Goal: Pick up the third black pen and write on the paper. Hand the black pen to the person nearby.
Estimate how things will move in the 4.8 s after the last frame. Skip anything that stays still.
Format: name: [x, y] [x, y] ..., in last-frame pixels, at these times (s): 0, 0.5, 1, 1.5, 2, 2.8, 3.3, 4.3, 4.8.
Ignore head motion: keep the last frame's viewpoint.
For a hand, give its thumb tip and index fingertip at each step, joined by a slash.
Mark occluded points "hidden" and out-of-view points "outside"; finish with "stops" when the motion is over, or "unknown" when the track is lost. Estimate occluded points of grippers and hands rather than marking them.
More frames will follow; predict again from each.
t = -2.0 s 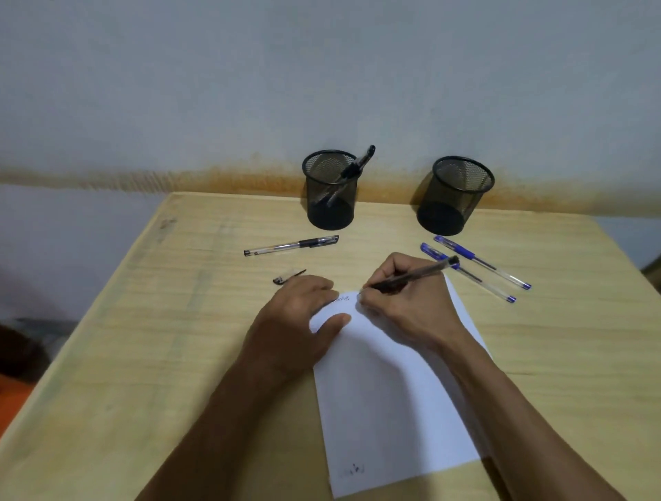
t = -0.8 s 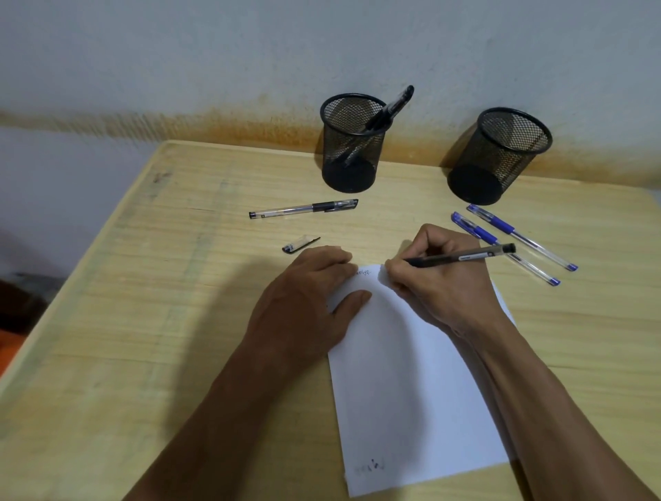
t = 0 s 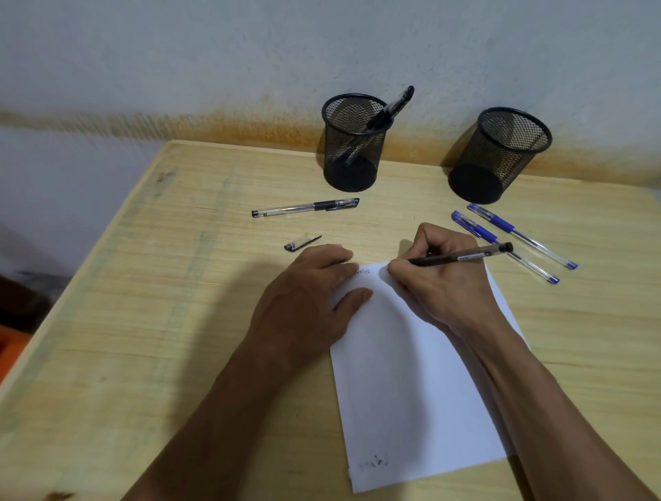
black gel pen: [454, 257] [469, 249] [486, 255] [450, 241] [523, 253] [505, 271] [630, 290] outside hidden
clear pen cap with black clip: [303, 243] [303, 243] [303, 243] [314, 247] [360, 259] [398, 296] [483, 299] hidden hidden
left hand: [363, 291]/[352, 267] [364, 289]/[353, 265] [339, 265]/[334, 266] [307, 250]/[313, 263] [350, 272]/[369, 269] [403, 307]/[427, 307] [507, 324]/[525, 296] outside outside
right hand: [393, 266]/[408, 270] [405, 259]/[423, 265] [423, 249]/[435, 252] [411, 237]/[414, 230] [478, 246]/[482, 240] [456, 270]/[453, 274] [618, 289]/[598, 292] outside outside

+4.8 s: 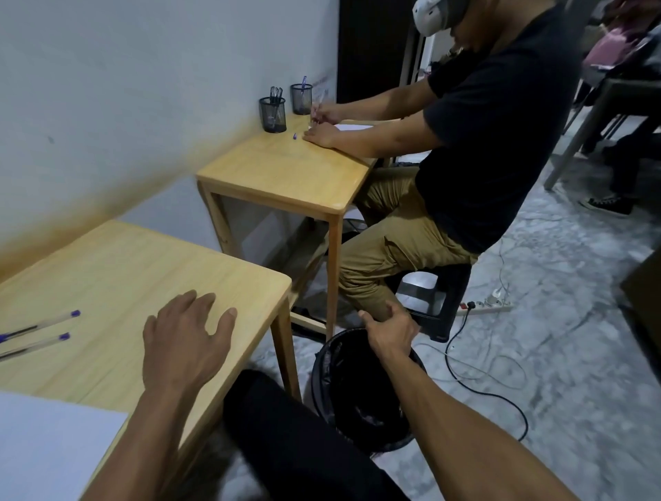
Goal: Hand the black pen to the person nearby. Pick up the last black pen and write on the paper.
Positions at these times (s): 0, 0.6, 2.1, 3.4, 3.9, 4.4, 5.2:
left hand: [227, 310]/[208, 300] [222, 315]/[205, 301] outside outside outside outside outside
right hand: [361, 310]/[387, 302] [332, 274]/[340, 270] outside outside outside outside outside

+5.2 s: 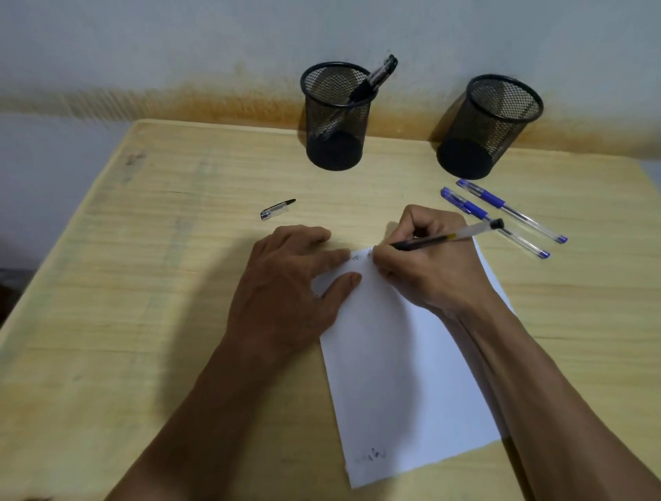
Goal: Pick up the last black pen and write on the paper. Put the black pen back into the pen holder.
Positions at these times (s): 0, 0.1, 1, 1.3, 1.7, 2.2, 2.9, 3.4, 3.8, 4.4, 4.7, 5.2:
black gel pen: [442, 238] [438, 239] [451, 240] [449, 241] [452, 239] [461, 237] [461, 244] [463, 242] [478, 236] [464, 240] [497, 219] [551, 243]
clear pen cap with black clip: [277, 209] [277, 209] [277, 209] [277, 209] [277, 209] [277, 209] [277, 209] [277, 209] [277, 209] [294, 218] [352, 210] [412, 288]
left hand: [353, 274]/[341, 252] [351, 275]/[340, 254] [350, 274]/[342, 251] [349, 273]/[341, 250] [349, 275]/[342, 252] [350, 273]/[342, 252] [351, 274]/[341, 252] [350, 273]/[342, 250] [344, 265]/[333, 246] [282, 223]/[289, 236] [330, 212]/[344, 214] [384, 286]/[418, 283]
right hand: [379, 252]/[392, 254] [377, 251]/[390, 253] [382, 253]/[397, 254] [384, 252]/[399, 255] [386, 250]/[403, 255] [389, 248]/[407, 252] [391, 255]/[411, 257] [397, 250]/[417, 257] [411, 237]/[419, 241] [408, 226]/[422, 226] [446, 215]/[458, 203] [489, 256]/[499, 264]

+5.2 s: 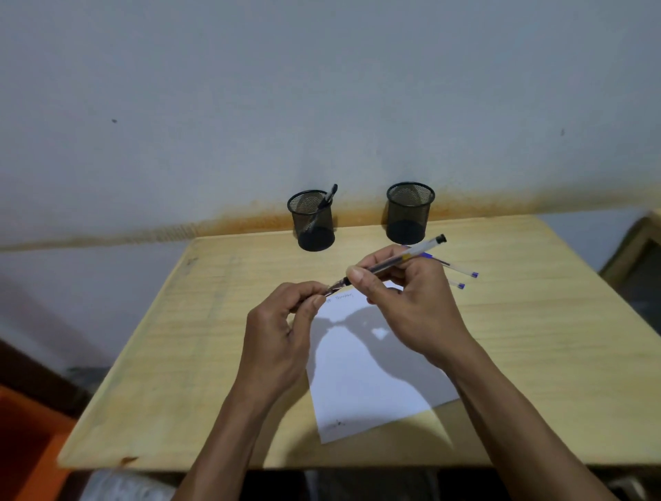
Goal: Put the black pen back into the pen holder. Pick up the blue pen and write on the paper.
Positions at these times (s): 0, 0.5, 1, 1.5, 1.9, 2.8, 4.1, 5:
black gel pen: [388, 263] [379, 263] [356, 269] [361, 194] [334, 188] [320, 209] stops
blue gel pen: [446, 281] [446, 281] [446, 281] [446, 281] [446, 281] [446, 281] [396, 300] [430, 286]
clear pen cap with black clip: [325, 293] [326, 291] [332, 283] [381, 166] [349, 170] hidden hidden hidden
blue pen cap: hidden hidden hidden hidden hidden hidden [353, 320] [295, 273]
left hand: [315, 296]/[328, 290] [320, 291]/[333, 285] [323, 280]/[330, 288] [302, 227]/[290, 225] [311, 206]/[282, 191] [313, 207]/[288, 193] [364, 317]/[371, 318] [285, 273]/[289, 282]
right hand: [352, 271]/[357, 274] [340, 274]/[346, 277] [352, 277]/[345, 266] [371, 175]/[381, 166] [344, 170]/[348, 174] [353, 200]/[358, 203] [383, 291]/[379, 300] [398, 279]/[404, 282]

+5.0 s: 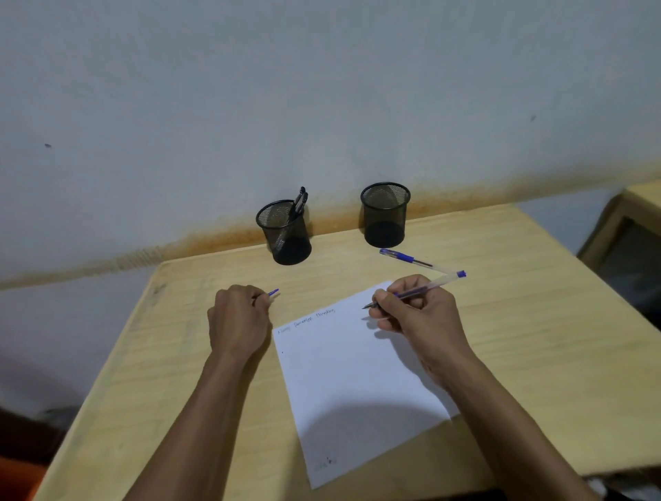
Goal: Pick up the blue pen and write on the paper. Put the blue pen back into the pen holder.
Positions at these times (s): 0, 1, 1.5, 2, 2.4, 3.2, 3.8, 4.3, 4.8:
blue gel pen: [415, 290] [386, 283] [389, 293] [386, 291] [386, 290] [391, 286] [394, 285] [376, 301] [381, 276]
left hand: [260, 295]/[266, 304] [325, 325]/[322, 313] [325, 324]/[322, 312] [326, 324]/[323, 311] [326, 325]/[322, 311] [326, 324]/[322, 311] [325, 325]/[322, 310] [271, 306]/[264, 297] [265, 296]/[273, 303]
right hand: [380, 293]/[386, 295] [349, 304]/[351, 294] [346, 308]/[354, 307] [343, 306]/[353, 305] [343, 306]/[354, 307] [348, 304]/[358, 303] [352, 299]/[359, 296] [346, 302]/[346, 295] [346, 281]/[355, 281]

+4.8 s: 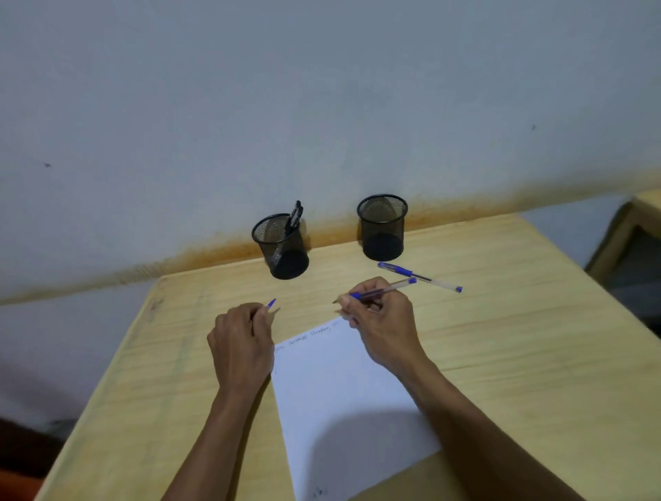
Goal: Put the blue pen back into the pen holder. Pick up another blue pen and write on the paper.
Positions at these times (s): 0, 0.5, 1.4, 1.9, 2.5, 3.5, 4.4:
blue gel pen: [376, 291] [363, 276] [342, 287] [365, 284] [402, 194] [392, 217] [392, 217]
blue gel pen: [419, 277] [419, 277] [419, 277] [419, 277] [419, 277] [408, 270] [373, 302]
blue pen cap: [270, 305] [301, 312] [305, 321] [354, 278] [420, 170] [406, 196] [406, 196]
left hand: [258, 312]/[267, 319] [288, 319]/[295, 311] [295, 328]/[301, 325] [334, 290]/[329, 281] [390, 212]/[354, 197] [393, 215]/[363, 201] [341, 310]/[346, 302]
right hand: [341, 297]/[349, 297] [328, 289]/[333, 281] [362, 299]/[380, 288] [361, 286]/[360, 276] [417, 170]/[416, 183] [406, 253]/[415, 251] [372, 301]/[383, 297]

